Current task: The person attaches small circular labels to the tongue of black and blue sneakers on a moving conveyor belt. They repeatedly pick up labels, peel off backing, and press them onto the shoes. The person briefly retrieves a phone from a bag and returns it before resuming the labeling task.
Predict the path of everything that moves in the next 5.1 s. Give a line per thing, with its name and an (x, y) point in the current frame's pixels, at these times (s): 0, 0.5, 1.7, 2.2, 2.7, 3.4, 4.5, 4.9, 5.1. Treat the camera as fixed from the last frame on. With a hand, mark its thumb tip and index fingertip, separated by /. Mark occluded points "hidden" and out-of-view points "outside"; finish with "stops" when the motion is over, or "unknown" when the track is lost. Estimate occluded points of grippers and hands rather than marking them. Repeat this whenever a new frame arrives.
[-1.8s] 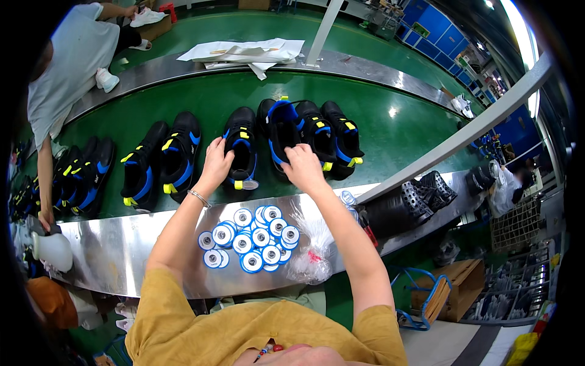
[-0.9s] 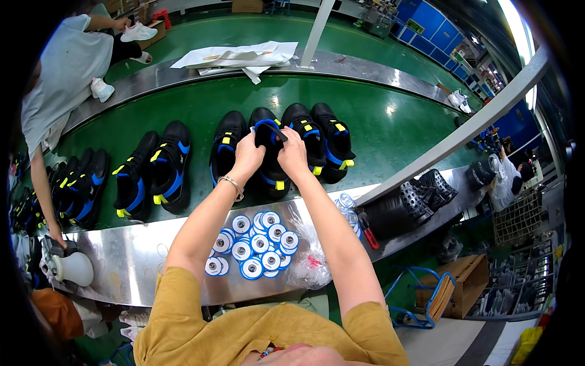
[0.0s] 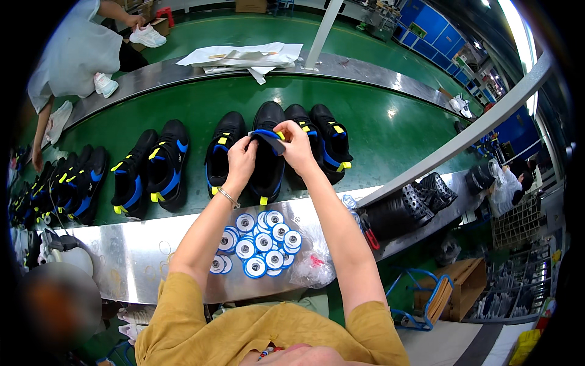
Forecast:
black and blue sneaker with yellow tabs: (267, 151) (261, 152) (252, 151) (252, 152) (246, 153) (232, 158) (239, 165) stops
left hand: (254, 141)/(254, 143) (248, 142)/(249, 149) (228, 162)/(235, 150) (221, 171)/(227, 160) (214, 172)/(219, 159) (208, 157)/(209, 146) (310, 254)/(315, 245) (291, 236)/(293, 223) (291, 233)/(293, 221)
right hand: (269, 141)/(272, 130) (277, 150)/(264, 146) (273, 148)/(275, 144) (267, 158)/(266, 156) (252, 172)/(253, 171) (313, 196)/(313, 197) (336, 181)/(333, 181) (329, 192)/(327, 192) (319, 201)/(318, 202)

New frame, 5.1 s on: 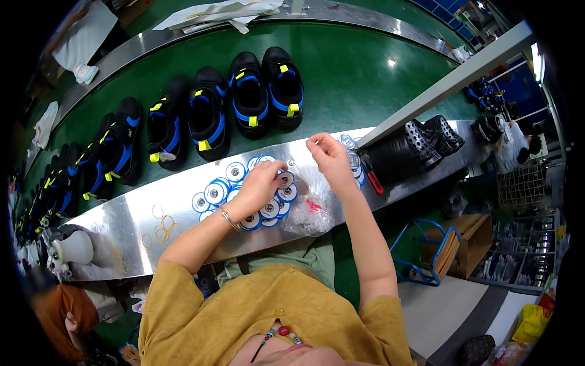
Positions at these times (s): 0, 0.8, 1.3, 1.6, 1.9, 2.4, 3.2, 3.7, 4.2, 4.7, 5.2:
round blue and white label: (275, 167) (276, 150) hidden hidden hidden (254, 124) (246, 133) (242, 135) (240, 138) (231, 137) (235, 146)
thin clear plastic tag fastener: (314, 143) (273, 148) (262, 149) (261, 127) (255, 124) (253, 116) (245, 116) (241, 122) (242, 127) hidden hidden
left hand: (281, 181)/(282, 168) (274, 158)/(272, 155) (256, 142)/(258, 148) (246, 125)/(246, 125) (244, 124)/(245, 125) (250, 119)/(251, 118) (238, 122)/(241, 117) (239, 129)/(241, 109) (239, 129)/(236, 110) (234, 135)/(235, 131) (235, 149)/(235, 140)
right hand: (308, 143)/(308, 145) (279, 151)/(279, 146) (267, 152)/(272, 151) (272, 131)/(274, 131) (264, 127)/(266, 126) (259, 114)/(257, 111) (251, 116)/(252, 117) (245, 123)/(247, 122) (244, 127)/(246, 127) (294, 120)/(295, 118) (332, 184)/(333, 171)

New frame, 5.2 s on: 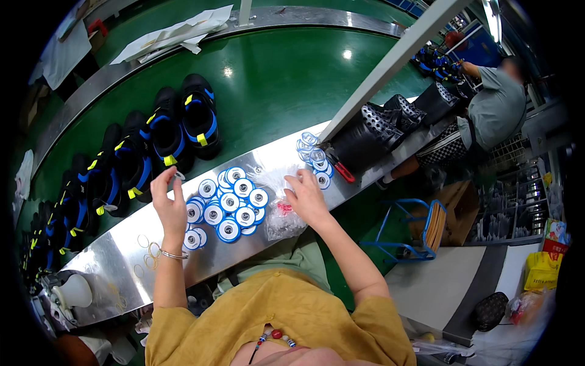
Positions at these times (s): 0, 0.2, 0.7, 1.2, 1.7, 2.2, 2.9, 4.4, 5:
left hand: (176, 179)/(174, 170) (195, 189)/(194, 179) (250, 219)/(254, 215) (280, 235)/(289, 232) (328, 219)/(337, 216) (443, 236)/(448, 237) (476, 291)/(481, 290) (490, 297)/(490, 294) (493, 291)/(491, 287)
right hand: (289, 192)/(288, 178) (285, 186)/(282, 174) (310, 197)/(312, 197) (310, 189)/(313, 195) (303, 198)/(307, 203) (450, 272)/(450, 272) (491, 310)/(487, 318) (492, 328)/(495, 327) (480, 307)/(480, 307)

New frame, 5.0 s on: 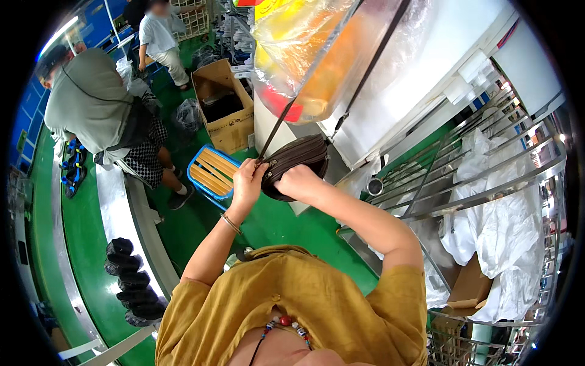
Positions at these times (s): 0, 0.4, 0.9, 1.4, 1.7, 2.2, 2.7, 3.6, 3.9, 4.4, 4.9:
brown patterned shoulder bag: (294, 165) (283, 155) (303, 141) stops
black smartphone: hidden (281, 167) (260, 177) (247, 174) (247, 179) (246, 187) (267, 190) (287, 197) hidden hidden hidden
left hand: (264, 165)/(258, 168) (253, 157)/(250, 154) (239, 157)/(256, 162) (225, 168)/(236, 159) (228, 173)/(237, 163) (227, 182)/(236, 172) (254, 185)/(262, 173) (248, 175)/(263, 175) (114, 124)/(308, 164) (112, 96)/(249, 89) (109, 89)/(245, 63)
right hand: (286, 185)/(286, 183) (303, 162)/(297, 155) (280, 196)/(273, 193) (267, 181)/(266, 166) (268, 187)/(265, 171) (265, 193)/(265, 176) (283, 192)/(281, 180) (276, 218)/(307, 195) (280, 236)/(296, 219) (282, 212)/(308, 187) (280, 216)/(307, 190)

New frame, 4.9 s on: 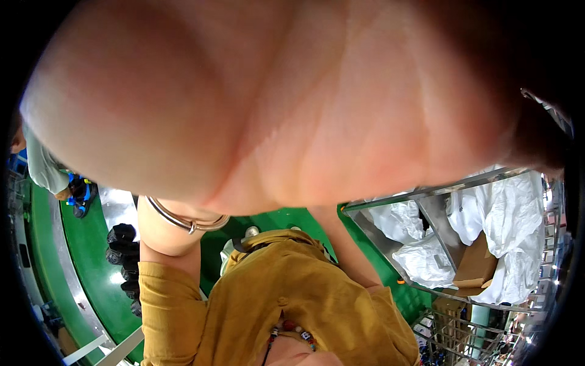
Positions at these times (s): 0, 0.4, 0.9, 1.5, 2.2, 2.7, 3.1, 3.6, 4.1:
black smartphone: hidden hidden (316, 161) (333, 162) (338, 161) (318, 103) (318, 105) (319, 108) (320, 111)
left hand: outside outside (264, 5)/(356, 20) (312, 140)/(331, 144) (314, 136)/(327, 139) (306, 136)/(306, 125) (299, 135)/(287, 129) (298, 140)/(294, 125) (292, 140)/(301, 119)
right hand: (295, 188)/(325, 160) (300, 191)/(329, 161) (307, 184)/(335, 157) (322, 184)/(350, 159) (347, 164)/(344, 157) (343, 105)/(341, 95) (333, 123)/(328, 115) (321, 124)/(321, 123) (350, 108)/(352, 96)

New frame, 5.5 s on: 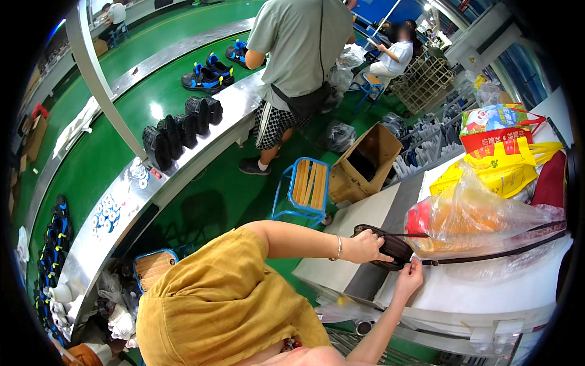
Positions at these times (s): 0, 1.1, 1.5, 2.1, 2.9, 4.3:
brown patterned shoulder bag: (388, 248) (385, 250) (400, 259) (387, 249) (382, 245) hidden
left hand: (374, 254)/(391, 260) (347, 233)/(359, 223) (284, 203)/(291, 200) (214, 231)/(214, 223) (168, 266)/(170, 267) (177, 290)/(178, 291)
right hand: (408, 265)/(409, 260) (366, 250)/(378, 241) (397, 256)/(402, 254) (397, 247)/(408, 248) (264, 229)/(264, 228) (187, 191)/(186, 191)

